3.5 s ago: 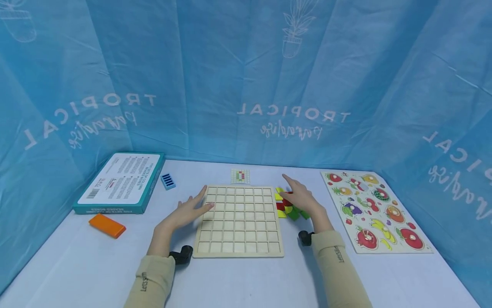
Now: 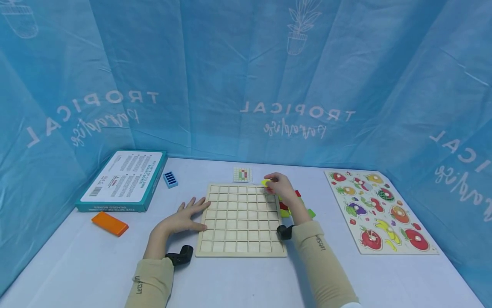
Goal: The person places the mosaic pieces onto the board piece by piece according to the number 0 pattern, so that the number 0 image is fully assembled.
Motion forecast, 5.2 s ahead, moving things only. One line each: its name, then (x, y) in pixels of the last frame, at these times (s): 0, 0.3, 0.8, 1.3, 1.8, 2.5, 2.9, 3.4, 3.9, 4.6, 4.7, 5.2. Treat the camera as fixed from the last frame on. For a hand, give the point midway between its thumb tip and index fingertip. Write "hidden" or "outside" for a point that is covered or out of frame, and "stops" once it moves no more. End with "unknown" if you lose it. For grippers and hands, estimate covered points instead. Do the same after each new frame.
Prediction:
yellow mosaic piece: (266, 182) (262, 182) (252, 183) (241, 188) (235, 192) (233, 196) stops
right hand: (260, 180) (256, 180) (247, 181) (236, 184) (230, 188) (229, 194) (229, 196) (229, 196) (233, 192) (247, 189) (248, 189) (256, 188)

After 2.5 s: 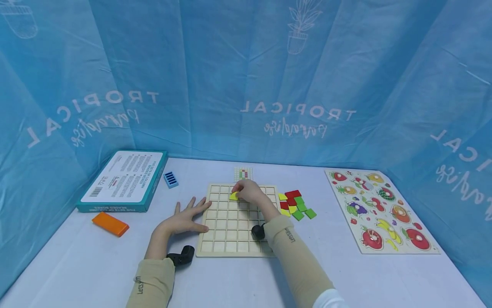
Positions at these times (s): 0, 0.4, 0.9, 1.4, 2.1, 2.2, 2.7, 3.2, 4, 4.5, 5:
right hand: (229, 194) (229, 196) (229, 196) (234, 192) (247, 189) (249, 189) (257, 188) (267, 188) (275, 194) stops

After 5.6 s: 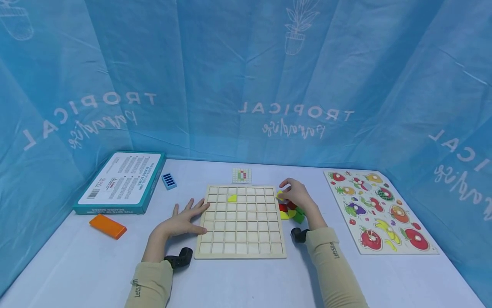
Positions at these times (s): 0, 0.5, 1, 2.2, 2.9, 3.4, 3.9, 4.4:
yellow mosaic piece: (279, 194) (275, 193) (272, 193) (263, 192) (258, 192) (255, 193) (252, 196) (251, 198)
right hand: (273, 191) (269, 190) (266, 189) (258, 189) (252, 189) (249, 190) (246, 193) (245, 195)

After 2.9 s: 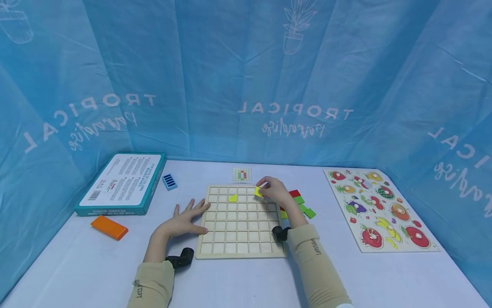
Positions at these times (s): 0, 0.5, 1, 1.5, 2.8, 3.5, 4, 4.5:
yellow mosaic piece: (258, 192) (256, 193) (252, 196) stops
right hand: (252, 188) (250, 189) (246, 193) (246, 195) (249, 193) (262, 192) (272, 193) (280, 197)

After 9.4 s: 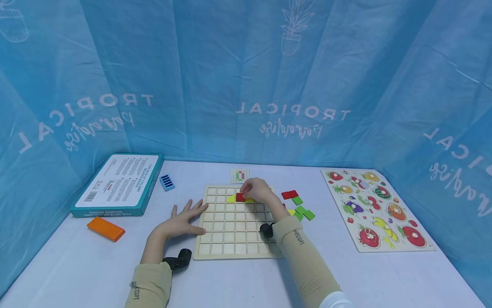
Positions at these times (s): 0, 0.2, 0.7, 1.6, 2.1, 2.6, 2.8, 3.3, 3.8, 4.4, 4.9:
right hand: (237, 194) (237, 196) (238, 197) (250, 190) (260, 190) (271, 192) (275, 192) (280, 195) (280, 195) (278, 193) (273, 191)

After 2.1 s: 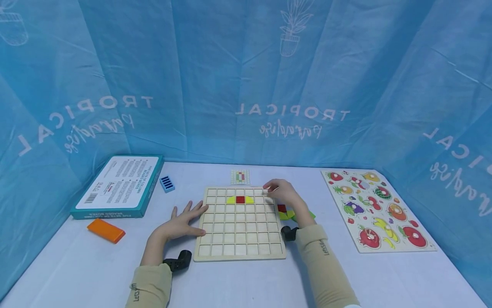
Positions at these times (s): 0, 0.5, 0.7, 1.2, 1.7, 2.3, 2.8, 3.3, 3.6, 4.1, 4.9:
red square mosaic piece: (286, 196) (286, 196) (286, 196) (286, 196) (288, 197) (284, 194) (277, 194) (272, 194) (268, 194) (261, 196) (252, 206)
right hand: (260, 190) (271, 192) (275, 193) (280, 196) (280, 196) (278, 194) (273, 192) (266, 190) (263, 191) (255, 193) (247, 202)

